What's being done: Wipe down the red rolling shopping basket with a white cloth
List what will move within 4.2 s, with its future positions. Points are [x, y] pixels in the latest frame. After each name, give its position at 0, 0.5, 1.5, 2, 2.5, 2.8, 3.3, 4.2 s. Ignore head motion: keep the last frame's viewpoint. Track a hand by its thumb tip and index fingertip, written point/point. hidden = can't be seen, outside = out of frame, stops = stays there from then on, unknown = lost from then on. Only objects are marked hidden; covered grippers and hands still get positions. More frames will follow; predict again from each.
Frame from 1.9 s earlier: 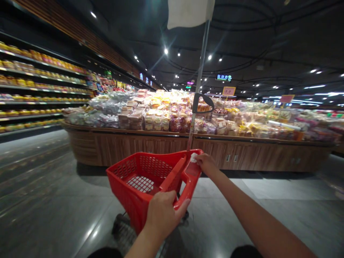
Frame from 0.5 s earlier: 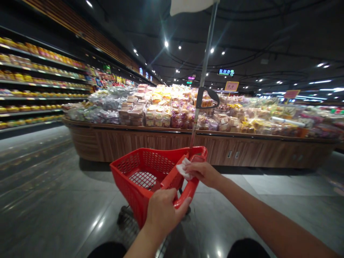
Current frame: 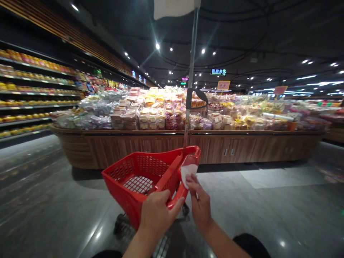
white cloth: [188, 174] [193, 171] [191, 168] [188, 162] [186, 165] [185, 166] [188, 169] [195, 168]
left hand: [180, 197]/[170, 205] [176, 200]/[165, 206] [168, 204]/[158, 209] [152, 212]/[142, 215] [165, 197]/[154, 196] [160, 193]/[149, 195] [158, 194]/[147, 191] [158, 195]/[146, 193]
right hand: [194, 189]/[187, 183] [192, 185]/[189, 177] [193, 183]/[187, 172] [194, 173]/[183, 167] unknown

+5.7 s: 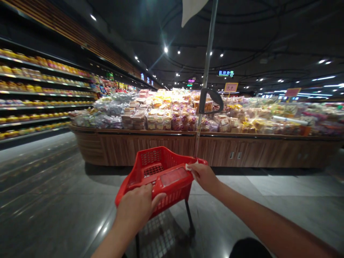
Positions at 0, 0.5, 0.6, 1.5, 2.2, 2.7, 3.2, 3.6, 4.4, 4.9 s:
red rolling shopping basket: [160, 178] [159, 178] [160, 178] [166, 180] [170, 176] [169, 175] [168, 175] [168, 175] [169, 177] [172, 182]
white cloth: [190, 168] [201, 170] [198, 175] [204, 173] [204, 173] [206, 184] [203, 199] [197, 203] [186, 189] [193, 188]
left hand: [163, 192]/[151, 193] [156, 193]/[146, 191] [153, 196]/[144, 192] [144, 202]/[139, 191] [200, 189]/[195, 184] [195, 190]/[191, 185] [192, 192]/[188, 187] [188, 194]/[185, 187] [184, 206]/[178, 192] [175, 215]/[167, 195]
right hand: [194, 171]/[187, 169] [202, 180]/[197, 170] [200, 188]/[193, 178] [212, 177]/[205, 178] [208, 182]/[205, 176] [207, 184]/[205, 183] [200, 195]/[202, 194] [194, 200]/[197, 198] [193, 189]/[185, 196] [193, 186]/[184, 181]

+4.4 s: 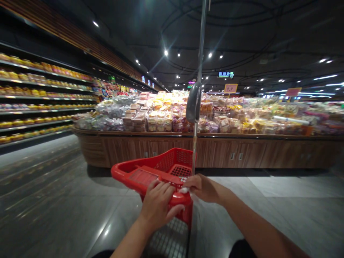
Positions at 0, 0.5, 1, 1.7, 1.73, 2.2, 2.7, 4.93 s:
red rolling shopping basket: [168, 178] [171, 182] [177, 184] [181, 188] stops
white cloth: [185, 190] [193, 188] [190, 192] [185, 197] [184, 197] [164, 185] [160, 170] hidden
left hand: [183, 206]/[177, 193] [173, 215]/[166, 196] [162, 212]/[159, 197] [172, 207]/[167, 197] [172, 207]/[166, 201] [160, 206]/[149, 207] [153, 208]/[144, 205] [153, 205]/[143, 204]
right hand: [191, 190]/[184, 197] [192, 187]/[183, 182] [195, 196]/[185, 186] [191, 204]/[177, 194] [191, 203]/[177, 194] [168, 195]/[161, 201] [167, 175]/[159, 176] unknown

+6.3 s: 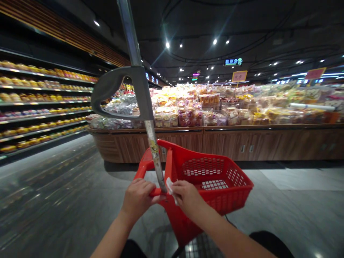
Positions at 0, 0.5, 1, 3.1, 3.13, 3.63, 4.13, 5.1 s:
white cloth: [171, 189] [186, 186] [194, 185] [194, 241] [194, 240] [189, 238] [197, 253] [209, 252]
left hand: [163, 192]/[153, 193] [160, 191]/[152, 191] [157, 189]/[150, 182] [193, 235]/[189, 240] [193, 235]/[189, 240] [189, 231]/[189, 235] [188, 234]/[182, 245] [195, 244]/[185, 254]
right hand: [176, 193]/[171, 195] [190, 195]/[182, 195] [195, 193]/[188, 192] [192, 186]/[193, 188] [192, 186]/[193, 188] [193, 236]/[190, 217] [209, 243]/[204, 247] [214, 211]/[212, 226]

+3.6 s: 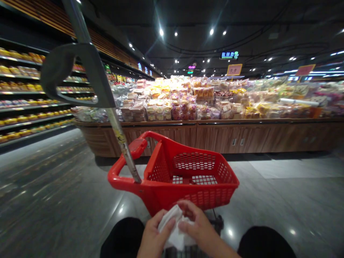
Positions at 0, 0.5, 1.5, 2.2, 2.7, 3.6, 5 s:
white cloth: [175, 226] [182, 240] [193, 238] [191, 238] [196, 233] [188, 235] [169, 194]
left hand: [175, 221]/[175, 224] [174, 223]/[168, 234] [180, 232]/[169, 242] [182, 235]/[169, 239] [192, 253]/[186, 220] unknown
right hand: [179, 225]/[177, 207] [194, 231]/[189, 234] [200, 201]/[197, 214] [196, 202]/[189, 213] [193, 206]/[197, 216] [204, 203]/[197, 213] [168, 191]/[167, 184]

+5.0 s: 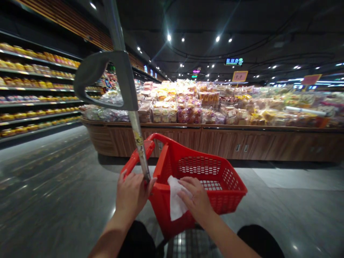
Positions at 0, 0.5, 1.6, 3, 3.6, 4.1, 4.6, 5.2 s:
white cloth: [177, 196] [178, 196] [196, 168] [177, 181] [188, 180] [191, 180] [211, 185] [207, 188]
left hand: [153, 180]/[147, 182] [156, 177]/[150, 181] [155, 176]/[150, 182] [155, 176]/[151, 180] [152, 174]/[149, 178] [149, 172]/[145, 175] [175, 189]/[175, 181] [180, 182]/[176, 185]
right hand: [176, 194]/[175, 186] [178, 189]/[171, 184] [200, 173]/[199, 172] [183, 196]/[172, 181] [195, 197]/[183, 180] [196, 196]/[186, 179] [212, 194]/[204, 182] [210, 190]/[204, 187]

